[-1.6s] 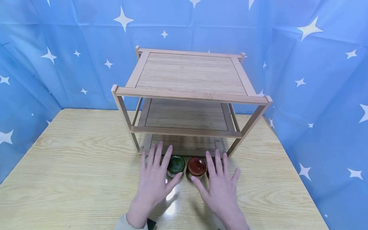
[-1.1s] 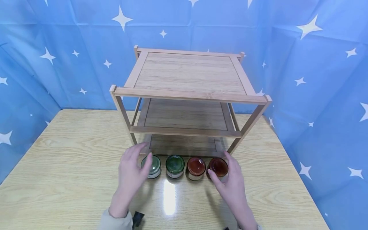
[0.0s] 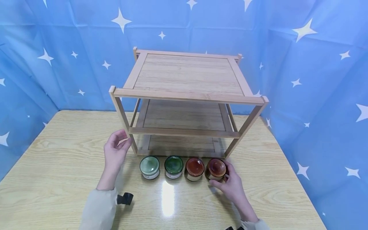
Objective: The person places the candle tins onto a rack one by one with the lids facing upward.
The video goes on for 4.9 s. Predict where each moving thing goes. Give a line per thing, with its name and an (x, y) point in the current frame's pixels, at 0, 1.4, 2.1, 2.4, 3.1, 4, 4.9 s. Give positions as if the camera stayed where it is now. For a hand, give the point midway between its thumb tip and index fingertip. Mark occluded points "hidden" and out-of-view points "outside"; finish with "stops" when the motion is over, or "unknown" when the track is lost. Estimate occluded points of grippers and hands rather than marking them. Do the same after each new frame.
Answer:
amber candle jar with black lid: (216, 170) (221, 168) (222, 161) (223, 155) (216, 145) (203, 121) (180, 81)
right hand: (220, 171) (223, 169) (226, 162) (227, 157) (219, 147) (205, 124) (183, 85)

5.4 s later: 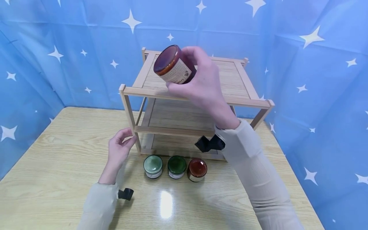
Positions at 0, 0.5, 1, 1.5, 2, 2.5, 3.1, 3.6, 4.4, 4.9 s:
amber candle jar with black lid: (174, 66) (168, 63) (163, 61) (163, 62) (162, 67) (157, 70) stops
right hand: (179, 69) (172, 64) (169, 61) (169, 58) (162, 60) (158, 62) (157, 63) (159, 62) (189, 77) (201, 100)

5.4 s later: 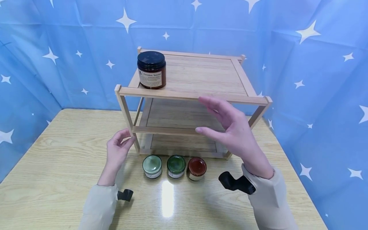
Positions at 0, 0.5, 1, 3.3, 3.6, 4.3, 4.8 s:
amber candle jar with black lid: (197, 169) (197, 169) (197, 169) (197, 169) (199, 169) (208, 159) (215, 141)
right hand: (205, 116) (208, 136) (201, 154) (201, 170) (202, 171) (210, 160) (217, 144)

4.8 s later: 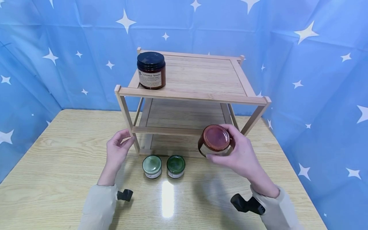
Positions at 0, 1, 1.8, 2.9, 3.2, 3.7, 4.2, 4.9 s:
amber candle jar with black lid: (214, 141) (214, 85) (196, 62) (191, 63) (190, 63) (189, 62) (190, 65) (185, 71)
right hand: (216, 143) (214, 89) (199, 65) (195, 64) (196, 61) (197, 57) (192, 56) (186, 63)

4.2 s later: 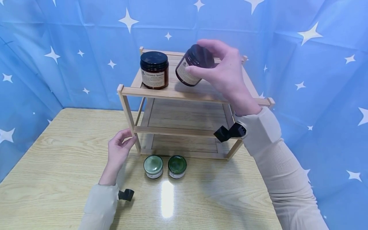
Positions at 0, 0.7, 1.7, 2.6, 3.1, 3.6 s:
amber candle jar with black lid: (194, 65) (188, 71) (185, 73) stops
right hand: (196, 56) (189, 63) (188, 63) (210, 79) (216, 113) (208, 143)

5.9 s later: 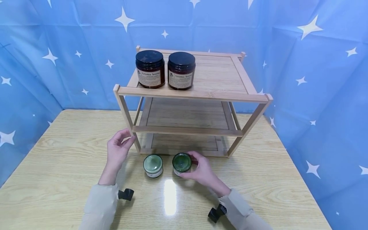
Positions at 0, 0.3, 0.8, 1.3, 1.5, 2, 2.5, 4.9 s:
dark green candle jar: (182, 164) (190, 158) (198, 152) (206, 144) (211, 140) (227, 125) (238, 104) (222, 64)
right hand: (186, 165) (193, 159) (202, 154) (211, 146) (217, 141) (231, 125) (241, 102) (227, 57)

